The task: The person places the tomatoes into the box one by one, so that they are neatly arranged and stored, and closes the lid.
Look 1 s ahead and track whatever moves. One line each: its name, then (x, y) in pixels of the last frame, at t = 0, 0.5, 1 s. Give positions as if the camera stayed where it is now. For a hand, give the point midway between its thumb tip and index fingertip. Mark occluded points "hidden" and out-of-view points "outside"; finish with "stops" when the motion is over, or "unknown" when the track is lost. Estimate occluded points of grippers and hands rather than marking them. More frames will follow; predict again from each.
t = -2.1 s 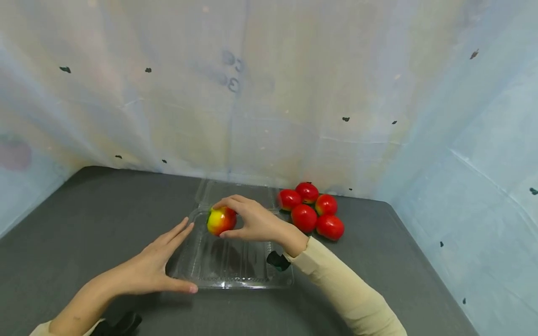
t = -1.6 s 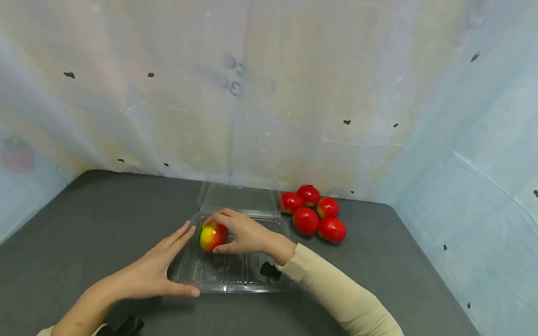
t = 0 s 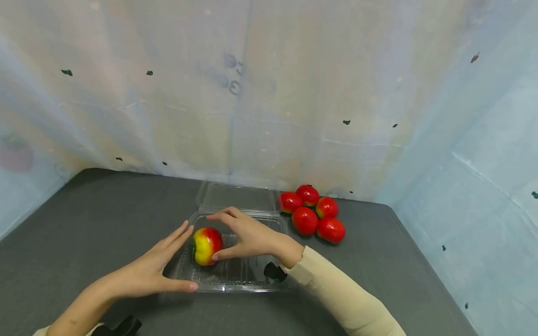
right hand: (205, 239) (225, 228) (247, 220)

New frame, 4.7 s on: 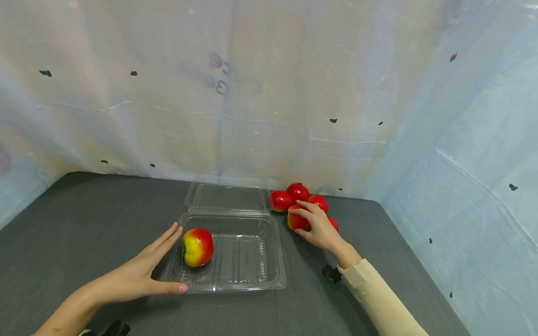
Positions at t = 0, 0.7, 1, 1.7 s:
red and yellow tomato: (298, 218) (297, 211) (299, 204) (287, 202)
right hand: (290, 222) (289, 215) (291, 209) (280, 207)

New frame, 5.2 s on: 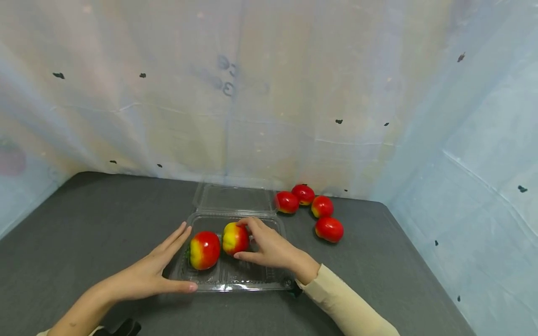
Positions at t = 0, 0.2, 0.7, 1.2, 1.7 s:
right hand: (232, 242) (233, 242) (230, 242) (239, 237) (251, 229)

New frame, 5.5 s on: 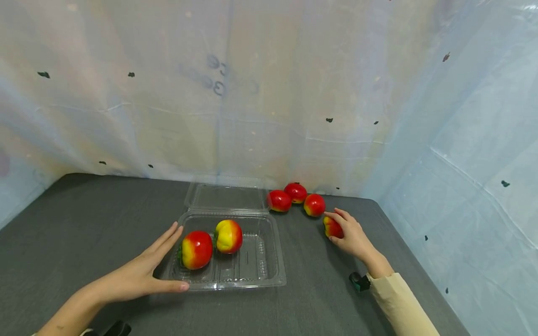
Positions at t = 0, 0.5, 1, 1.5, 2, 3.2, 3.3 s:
red and yellow tomato: (335, 227) (330, 227) (325, 226) (315, 221) (305, 218) (274, 219) (271, 221)
right hand: (325, 226) (321, 227) (314, 226) (305, 223) (295, 221) (266, 221) (263, 223)

